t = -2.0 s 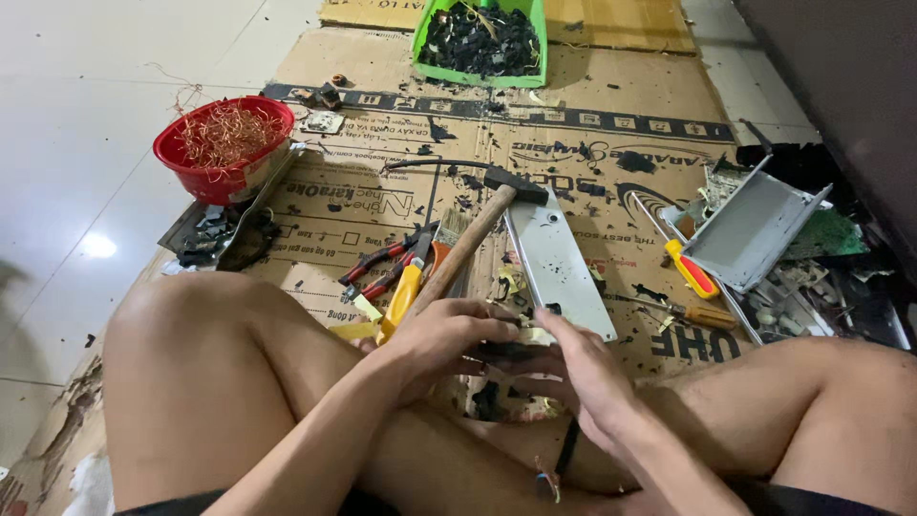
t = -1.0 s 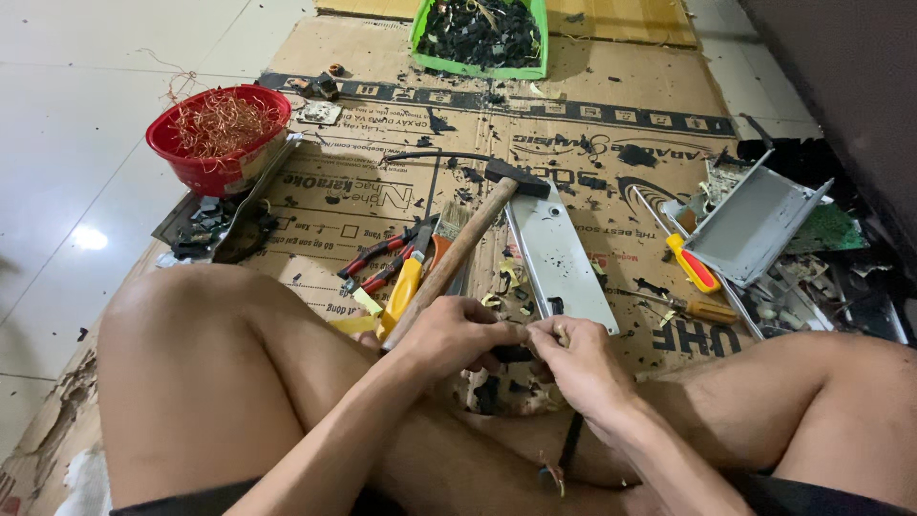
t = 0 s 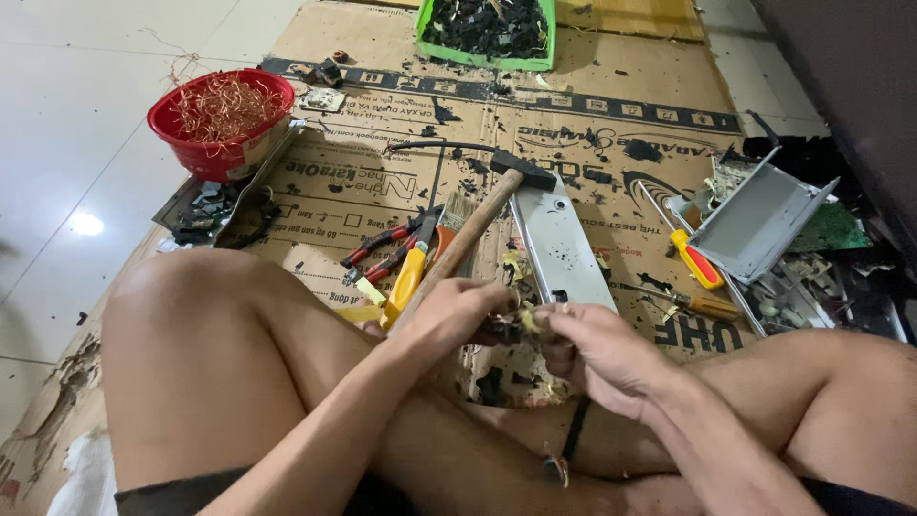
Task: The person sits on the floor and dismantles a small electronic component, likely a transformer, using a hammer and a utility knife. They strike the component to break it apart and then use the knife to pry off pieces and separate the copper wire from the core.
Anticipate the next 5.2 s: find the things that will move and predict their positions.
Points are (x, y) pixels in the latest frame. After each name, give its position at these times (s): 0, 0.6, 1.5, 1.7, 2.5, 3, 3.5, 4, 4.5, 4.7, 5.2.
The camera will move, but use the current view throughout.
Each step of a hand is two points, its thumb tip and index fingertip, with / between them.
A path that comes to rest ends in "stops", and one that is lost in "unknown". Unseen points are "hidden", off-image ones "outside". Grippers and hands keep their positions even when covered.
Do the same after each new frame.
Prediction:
small black transformer core: (502, 328) (498, 309) (469, 301) (491, 302) (498, 324) (512, 320) (528, 310) (490, 263) (534, 310) (530, 325) (540, 310)
yellow tape strip: (530, 320) (555, 307) hidden hidden hidden hidden hidden hidden hidden hidden hidden
left hand: (505, 302)/(511, 311) (502, 279)/(510, 277) (467, 277)/(488, 267) (489, 284)/(490, 266) (519, 305)/(509, 294) (510, 297)/(512, 285) (510, 310)/(521, 284) (491, 256)/(479, 249) (525, 312)/(512, 287) (526, 334)/(511, 316) (534, 324)/(523, 316)
right hand: (541, 325)/(524, 324) (553, 302)/(556, 306) (525, 304)/(527, 308) (502, 309)/(515, 302) (534, 336)/(521, 334) (546, 320)/(530, 328) (559, 297)/(540, 302) (526, 326)/(510, 340) (632, 262)/(639, 279) (613, 264)/(626, 280) (601, 241)/(594, 257)

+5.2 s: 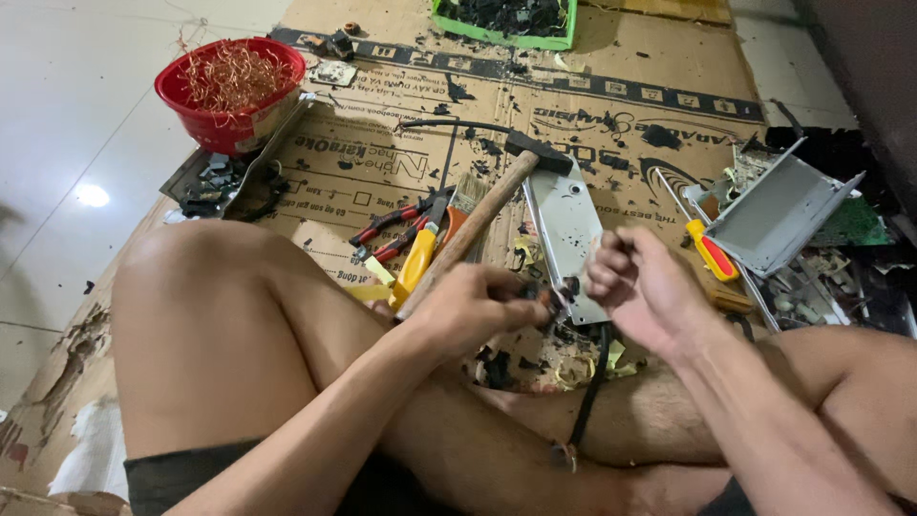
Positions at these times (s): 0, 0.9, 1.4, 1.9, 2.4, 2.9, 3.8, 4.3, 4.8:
small black transformer core: (553, 297) (531, 303) (533, 327) (546, 330) (547, 291) (533, 314) (558, 321) (559, 298) (559, 311)
copper wire strand: (584, 261) (563, 242) (559, 257) (553, 259) (562, 230) hidden hidden hidden hidden
left hand: (547, 311)/(535, 302) (534, 306)/(518, 316) (525, 321)/(514, 330) (526, 330)/(516, 331) (522, 289)/(510, 273) (519, 271)/(527, 264) (560, 307)/(528, 328) (539, 294)/(538, 300) (523, 295)/(516, 316)
right hand: (618, 228)/(609, 244) (552, 306)/(546, 284) (560, 306)/(547, 303) (554, 305)/(553, 302) (530, 295)/(532, 286) (537, 308)/(536, 303) (557, 321)/(548, 324) (558, 298)/(563, 303) (587, 303)/(554, 306)

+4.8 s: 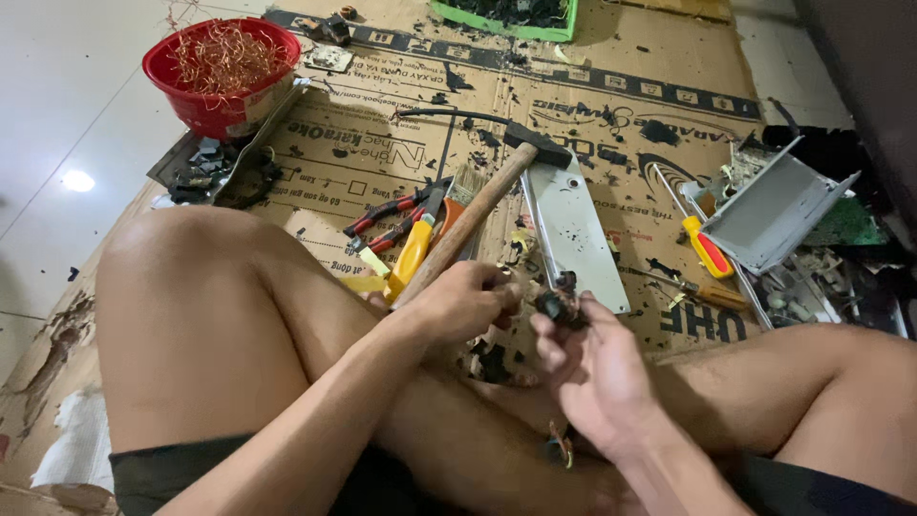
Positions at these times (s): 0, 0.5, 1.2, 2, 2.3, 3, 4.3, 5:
small black transformer core: (559, 305) (573, 306) (566, 322) (572, 327) (564, 320) (598, 308) (616, 324) (597, 321)
copper wire strand: hidden hidden (557, 358) (561, 300) (537, 286) (553, 363) (578, 307) (536, 275)
left hand: (522, 289)/(515, 310) (532, 315)/(526, 343) (527, 333)/(533, 318) (541, 294)/(538, 300) (519, 273)/(517, 284) (540, 359)/(535, 377) (574, 294)/(558, 318) (519, 216)/(507, 253)
right hand: (587, 299)/(554, 300) (586, 282)/(591, 314) (567, 296)/(554, 317) (587, 329)/(563, 329) (576, 329)/(564, 323) (618, 300)/(613, 311) (639, 315)/(585, 318) (612, 322)/(619, 326)

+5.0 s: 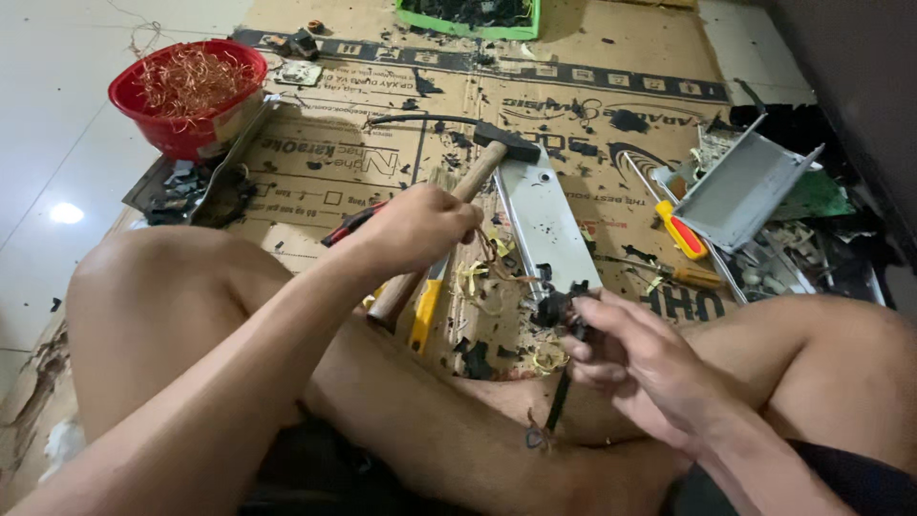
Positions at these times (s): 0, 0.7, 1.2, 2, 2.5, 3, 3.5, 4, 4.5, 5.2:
small black transformer core: (565, 308) (590, 301) (675, 220) (607, 249) (622, 252) (613, 259) (612, 266) (660, 254) stops
copper wire strand: (502, 268) (517, 226) (575, 265) (540, 276) (553, 284) (541, 304) (548, 297) (568, 279) (592, 258) (589, 269)
wooden-handled hammer: (460, 199) (478, 211) (485, 206) stops
left hand: (480, 212)/(473, 249) (473, 160)/(463, 199) (491, 309)/(486, 339) (544, 242)/(549, 274) (559, 269)/(576, 275) (570, 283)/(590, 287) (563, 280)/(565, 297) (517, 228)/(523, 251) (595, 274)/(580, 295) (582, 296)/(572, 284)
right hand: (578, 308)/(586, 311) (597, 298)/(615, 291) (687, 217)/(694, 236) (631, 240)/(631, 257) (647, 239)/(659, 267) (642, 249)/(650, 271) (639, 254)/(631, 274) (671, 244)/(680, 266) stops

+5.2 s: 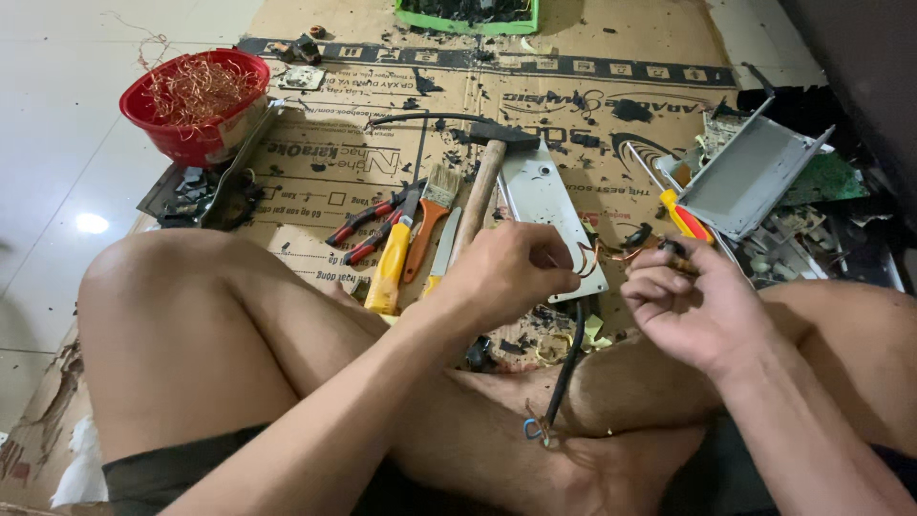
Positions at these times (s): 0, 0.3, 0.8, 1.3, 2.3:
small black transformer core: (662, 249) (665, 252) (669, 262) (664, 269) (657, 276)
copper wire strand: (585, 261) (590, 252) (536, 250) (556, 269) (554, 279)
left hand: (576, 287)/(567, 276) (574, 258)/(576, 271) (473, 159)/(476, 164) (523, 293)/(511, 253) (523, 267)/(517, 279)
right hand: (666, 239)/(674, 252) (669, 238)/(671, 255) (674, 257)/(680, 261) (665, 271)/(673, 273) (658, 277)/(662, 280)

